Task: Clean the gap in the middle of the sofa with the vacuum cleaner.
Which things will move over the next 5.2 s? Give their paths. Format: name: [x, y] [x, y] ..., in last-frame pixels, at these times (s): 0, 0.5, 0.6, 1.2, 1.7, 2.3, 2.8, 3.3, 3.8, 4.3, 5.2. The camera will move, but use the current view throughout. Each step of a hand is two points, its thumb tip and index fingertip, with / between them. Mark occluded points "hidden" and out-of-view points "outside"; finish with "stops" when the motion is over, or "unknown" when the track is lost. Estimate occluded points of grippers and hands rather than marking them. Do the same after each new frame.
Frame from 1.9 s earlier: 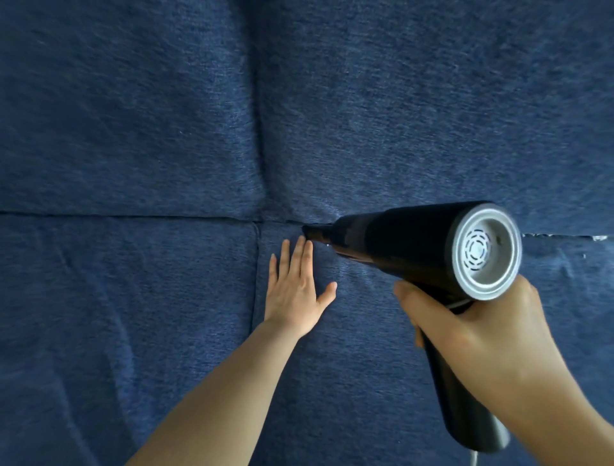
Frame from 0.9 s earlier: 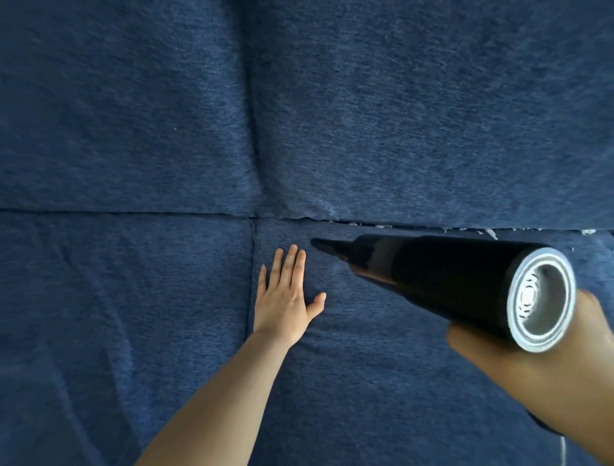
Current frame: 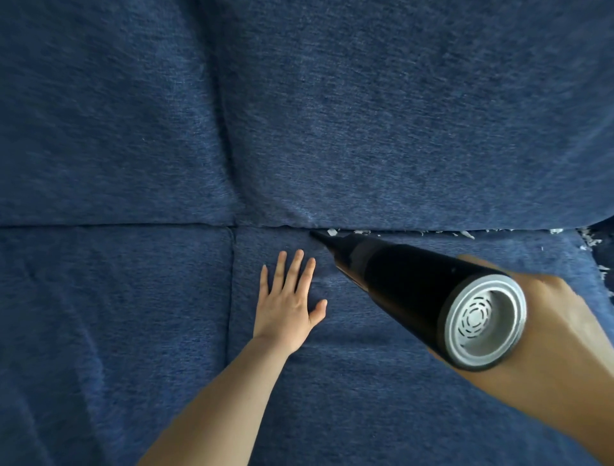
black handheld vacuum cleaner: hidden hidden hidden hidden [507, 332] [519, 323] [485, 311] [515, 311] [535, 316] [578, 327] [581, 329]

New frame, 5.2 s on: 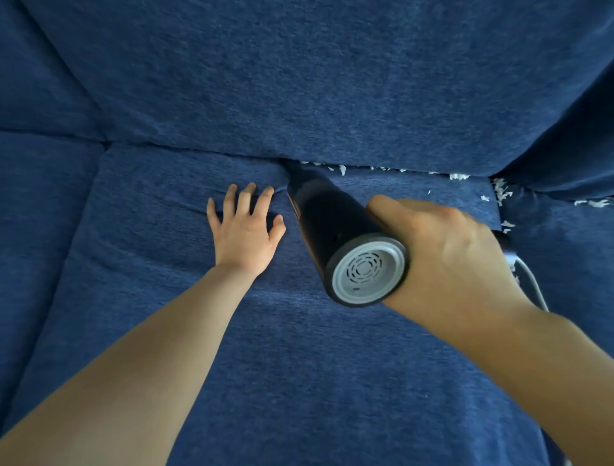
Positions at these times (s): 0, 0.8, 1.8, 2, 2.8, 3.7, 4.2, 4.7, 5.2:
black handheld vacuum cleaner: [337, 231] [389, 268] [417, 264] [427, 272] [465, 273] [460, 265] [516, 284] [518, 263] [535, 296]
left hand: [275, 219]/[267, 189] [300, 216]/[280, 182] [335, 219]/[313, 183] [335, 223]/[315, 186] [334, 224]/[313, 199] [364, 231]/[345, 196] stops
right hand: [366, 267]/[392, 248] [422, 277]/[433, 277] [450, 272]/[460, 272] [460, 277]/[470, 280] [506, 288]/[513, 287] [494, 284]/[510, 278] [549, 303]/[574, 302] [548, 298]/[593, 287] [566, 331]/outside

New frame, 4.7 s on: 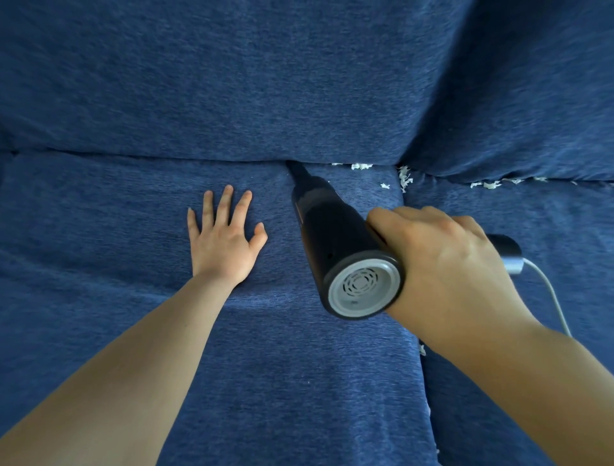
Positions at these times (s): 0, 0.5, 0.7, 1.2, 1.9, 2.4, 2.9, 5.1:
black handheld vacuum cleaner: [340, 242] [324, 270] [348, 267] [385, 247] [400, 240] [417, 250] [419, 247] [502, 268]
left hand: [260, 222]/[244, 190] [257, 222]/[242, 190] [258, 223]/[243, 190] [304, 213]/[296, 179] [304, 214]/[295, 183] [304, 214]/[294, 183] [303, 215]/[294, 184] [340, 218]/[325, 188]
right hand: [376, 275]/[389, 260] [357, 303]/[377, 289] [381, 307]/[403, 293] [406, 283]/[434, 274] [424, 273]/[447, 262] [449, 288]/[472, 273] [451, 282]/[472, 266] [545, 317]/[595, 319]

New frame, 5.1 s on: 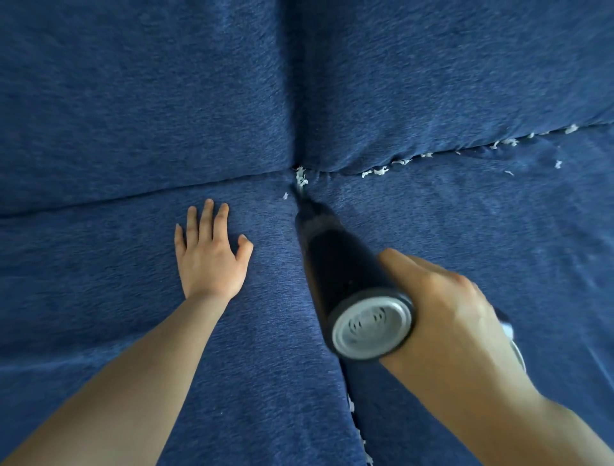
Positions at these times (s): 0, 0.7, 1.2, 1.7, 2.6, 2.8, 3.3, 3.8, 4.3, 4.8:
black handheld vacuum cleaner: [343, 275] [379, 226] [405, 230] [427, 233] [404, 231] [424, 234] [412, 251] [417, 263] [455, 292] [430, 301]
left hand: [239, 236]/[219, 208] [242, 235]/[219, 208] [241, 235]/[219, 207] [239, 245]/[224, 215] [252, 264]/[233, 235] [271, 285]/[257, 250] [270, 286]/[256, 250] [268, 287]/[255, 252] [268, 287]/[252, 252] [285, 299]/[252, 259]
right hand: [383, 317]/[421, 310] [355, 270]/[369, 221] unknown

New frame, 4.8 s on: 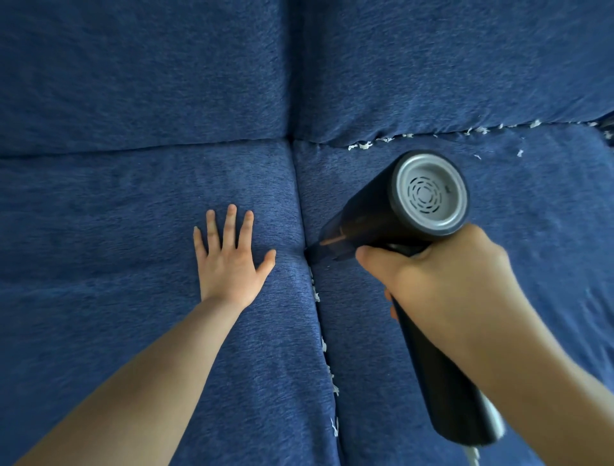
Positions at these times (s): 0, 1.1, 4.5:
black handheld vacuum cleaner: [384, 213] [392, 230] [424, 405]
left hand: [271, 251]/[244, 214] [277, 259]/[262, 227] [296, 346]/[285, 306]
right hand: [346, 241]/[372, 272] [369, 269]/[386, 278] [391, 456]/outside

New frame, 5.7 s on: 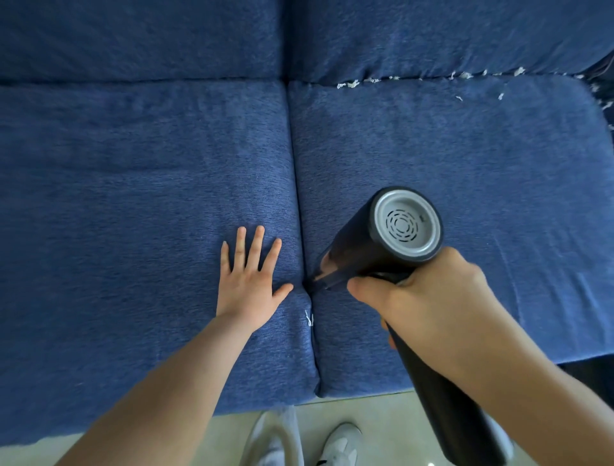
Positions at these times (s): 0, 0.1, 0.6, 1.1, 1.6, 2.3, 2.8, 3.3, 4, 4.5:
black handheld vacuum cleaner: [365, 245] [375, 247] [391, 291] [418, 300] [447, 176] [451, 6] [425, 60] [428, 100] [475, 104] [488, 97]
left hand: [292, 280]/[275, 235] [291, 281]/[275, 238] [291, 278]/[276, 239] [287, 280]/[278, 244] [285, 252]/[277, 220] [333, 141]/[322, 114] [361, 142]/[342, 107] [360, 140]/[342, 107] [380, 130]/[355, 99] [383, 144]/[370, 101]
right hand: [339, 279]/[378, 301] [349, 288]/[392, 307] [381, 354]/[405, 345] [401, 357]/[430, 364] [416, 209]/[439, 229] [431, 38]/[459, 55] [436, 99]/[459, 71] [457, 109]/[464, 99] [500, 122]/[518, 95] [515, 114]/[538, 82]

